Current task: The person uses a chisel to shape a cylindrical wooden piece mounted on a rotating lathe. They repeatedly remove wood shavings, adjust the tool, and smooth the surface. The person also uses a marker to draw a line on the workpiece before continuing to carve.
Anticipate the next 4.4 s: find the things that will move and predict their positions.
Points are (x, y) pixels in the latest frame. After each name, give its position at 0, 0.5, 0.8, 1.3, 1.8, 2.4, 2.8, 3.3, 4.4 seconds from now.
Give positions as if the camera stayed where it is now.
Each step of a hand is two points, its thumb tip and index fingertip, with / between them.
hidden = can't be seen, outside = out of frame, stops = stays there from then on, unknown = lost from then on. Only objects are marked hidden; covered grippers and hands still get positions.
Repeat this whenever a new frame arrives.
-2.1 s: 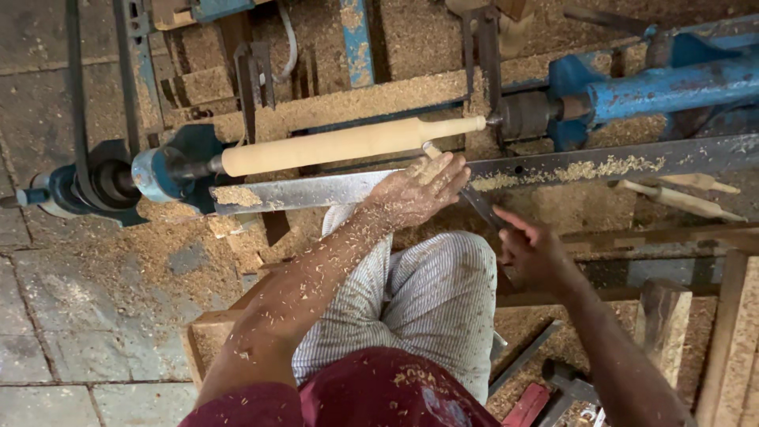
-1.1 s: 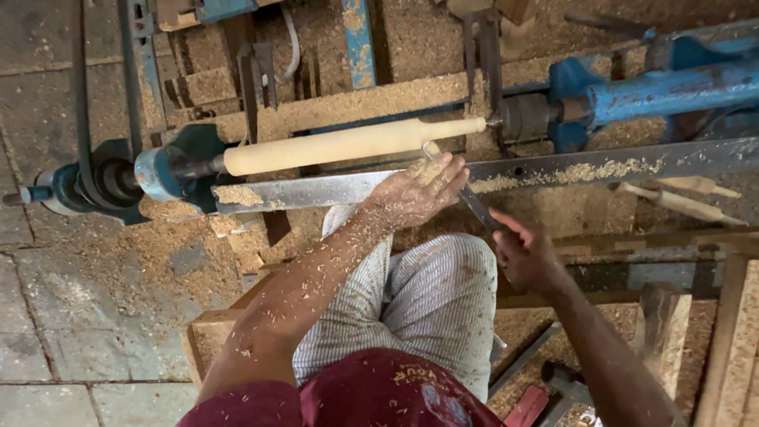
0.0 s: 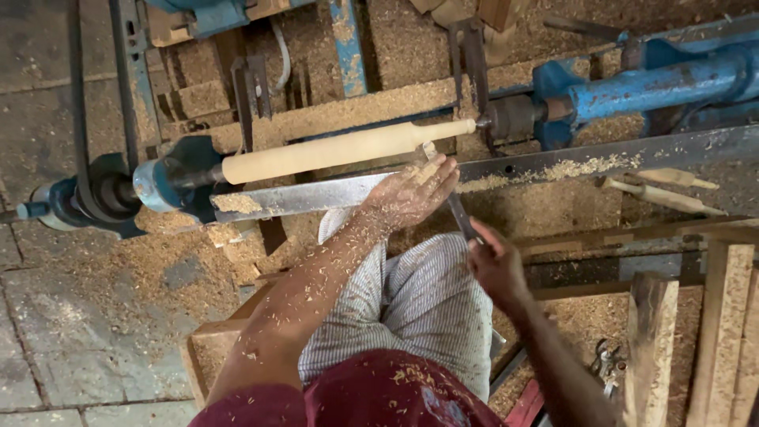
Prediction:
long flat steel chisel: (457, 205) (457, 212) (510, 213) (538, 326) (483, 234) (463, 239) (571, 283) (538, 372) (550, 376)
left hand: (438, 197)/(451, 171) (433, 197)/(450, 174) (448, 194)/(464, 162) (473, 113)/(468, 83) (350, 219)/(341, 184) (277, 296)/(277, 284) (168, 277)/(192, 252) (380, 361)/(376, 326) (444, 354)/(439, 343)
right hand: (475, 247)/(473, 224) (474, 250)/(473, 225) (506, 253)/(500, 246) (519, 361)/(523, 342) (482, 284)/(490, 261) (480, 278)/(485, 259) (546, 332)/(557, 312) (468, 393)/(477, 380) (433, 388)/(456, 374)

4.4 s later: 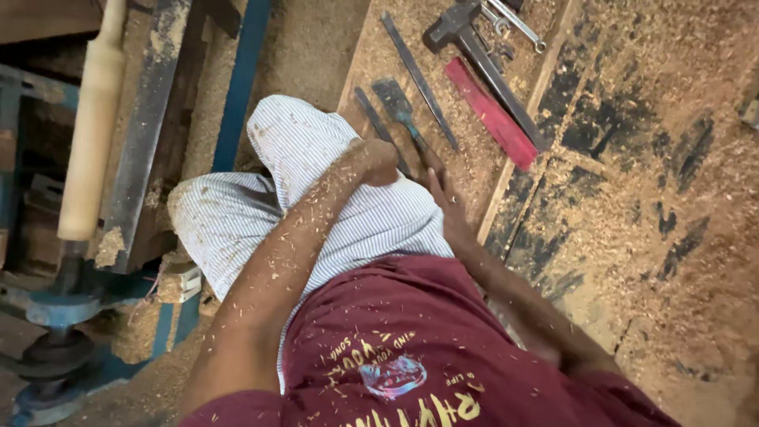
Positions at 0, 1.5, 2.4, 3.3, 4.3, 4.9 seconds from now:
white pen: hidden hidden (483, 213) (472, 223) (492, 213) (486, 202)
left hand: (387, 174)/(384, 172) (375, 163)/(404, 154) (368, 165)/(380, 166) (383, 167)/(384, 168) (392, 173)/(395, 172) (400, 183)/(404, 182)
right hand: (430, 204)/(431, 173) (444, 220)/(433, 210) (478, 255)/(468, 215) (439, 221)/(446, 195) (442, 208)/(458, 178) (437, 203)/(448, 174)

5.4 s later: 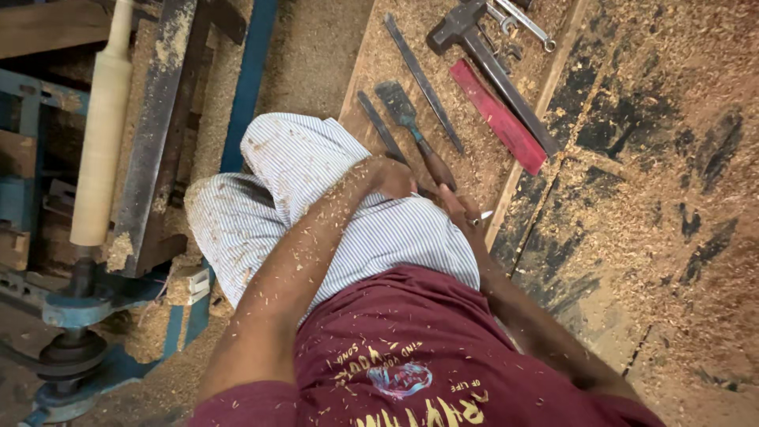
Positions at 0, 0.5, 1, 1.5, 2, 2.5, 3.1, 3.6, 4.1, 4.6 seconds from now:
white pen: (480, 217) (472, 279) (387, 208) (273, 198) (208, 198) (138, 67) (158, 9) outside (197, 87) (138, 210)
small green and white tape measure: hidden hidden (351, 166) (222, 248) (197, 251) (141, 292) (124, 251) stops
left hand: (407, 200)/(407, 199) (392, 184)/(391, 179) (367, 159)/(377, 129) (223, 264)/(192, 224) (205, 248)/(148, 225) (174, 268)/(165, 264) (128, 239)/(124, 240) (128, 236)/(122, 237) stops
right hand: (432, 229)/(445, 191) (455, 282)/(449, 254) (368, 201)/(362, 158) (255, 225)/(252, 217) (194, 228)/(193, 218) (134, 82)/(120, 75) (138, 27)/outside (165, 15)/(151, 8) (187, 113)/(183, 108) (134, 214)/(104, 210)

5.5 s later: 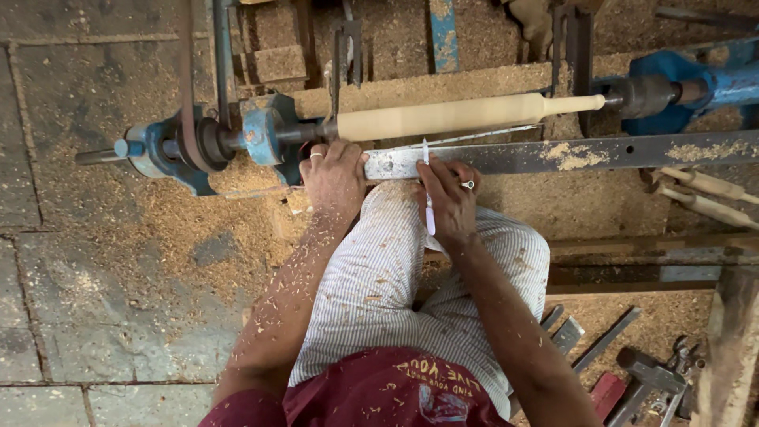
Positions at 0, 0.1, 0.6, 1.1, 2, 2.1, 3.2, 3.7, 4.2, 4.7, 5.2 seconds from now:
white pen: (428, 187) (428, 188) (429, 187) (534, 204) (472, 176) (477, 185) (375, 200) (368, 188) (372, 192) (497, 239) (582, 299)
small green and white tape measure: (340, 158) (340, 158) (341, 158) (334, 156) (323, 153) (323, 154) (314, 151) (313, 151) (314, 153) (429, 219) (544, 284)
left hand: (363, 158)/(357, 153) (364, 158)/(358, 152) (366, 156)/(359, 152) (358, 171)/(352, 168) (342, 156)/(350, 139) (340, 158)/(348, 141) (335, 159)/(338, 139) (337, 160)/(340, 140) (339, 159)/(341, 140) (451, 238)/(449, 195) (408, 253)/(390, 210)
right hand: (419, 187)/(422, 166) (417, 188)/(422, 166) (418, 186)/(422, 165) (512, 187)/(507, 177) (459, 167)/(466, 154) (466, 173)/(473, 161) (377, 202)/(373, 174) (371, 193)/(367, 163) (374, 198)/(372, 170) (472, 208)/(474, 184) (532, 274)/(530, 259)

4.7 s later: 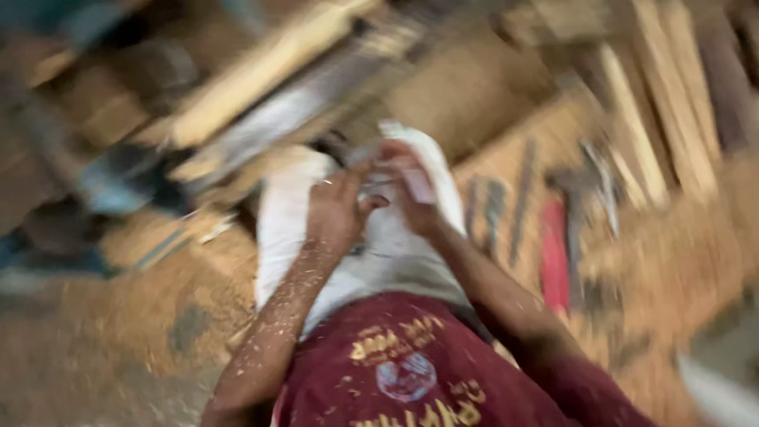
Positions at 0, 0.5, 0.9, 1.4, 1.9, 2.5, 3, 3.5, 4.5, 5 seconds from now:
narrow dark chisel with handle: (471, 211) (471, 211) (471, 211) (471, 211) (471, 211) (529, 264) (354, 167) (301, 174) (304, 192) (313, 187)
white pen: (414, 183) (515, 213) (566, 293) (536, 289) (539, 272) stops
small green and white tape measure: (357, 191) (485, 213) (511, 248) (541, 288) (568, 324) stops
left hand: (385, 202)/(368, 164) (349, 229)/(317, 195) (244, 265)/(250, 260) (272, 216)/(256, 198) (263, 238)/(224, 222) (427, 236)/(438, 213) (397, 183)/(397, 201) (320, 168)/(324, 146) (328, 154)/(334, 134) (329, 152)/(333, 137)
right hand: (392, 168)/(388, 147) (475, 212)/(468, 200) (546, 294)/(546, 277) (532, 294)/(527, 282) (488, 302)/(496, 298) (513, 289)/(517, 286) (394, 224)/(389, 212) (369, 224)/(368, 201) (346, 222)/(353, 192) (364, 220)/(364, 191)

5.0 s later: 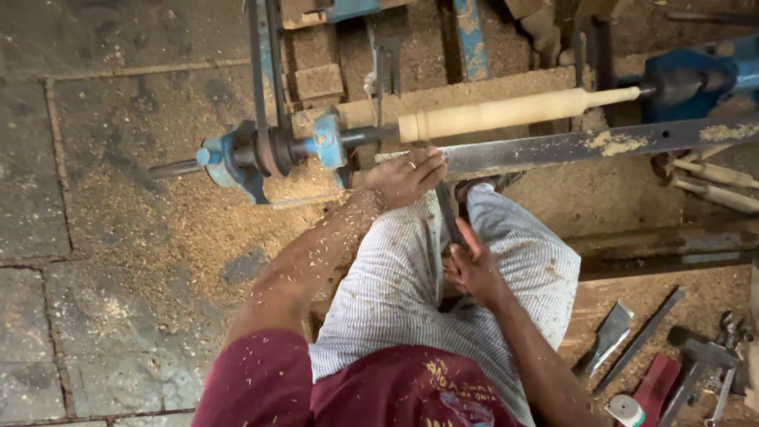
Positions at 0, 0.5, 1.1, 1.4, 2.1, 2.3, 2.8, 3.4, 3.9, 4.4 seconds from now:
narrow dark chisel with handle: (448, 217) (451, 213) (454, 215) (438, 218) (447, 212) (431, 219) (449, 214) (437, 217) (473, 227) (449, 220)
left hand: (431, 175)/(442, 163) (422, 178)/(436, 163) (429, 177)/(441, 165) (430, 173)/(440, 161) (421, 171)/(436, 164) (420, 179)/(438, 162) (423, 172)/(439, 159) (427, 180)/(448, 156) (426, 197)/(452, 175) (445, 231)/(443, 229)
right hand: (452, 249)/(454, 220) (460, 241)/(458, 217) (472, 244)/(469, 218) (443, 246)/(443, 222) (455, 239)/(456, 211) (425, 246)/(435, 220) (456, 248)/(456, 217) (433, 248)/(443, 218) (486, 251)/(483, 224) (452, 245)/(443, 236)

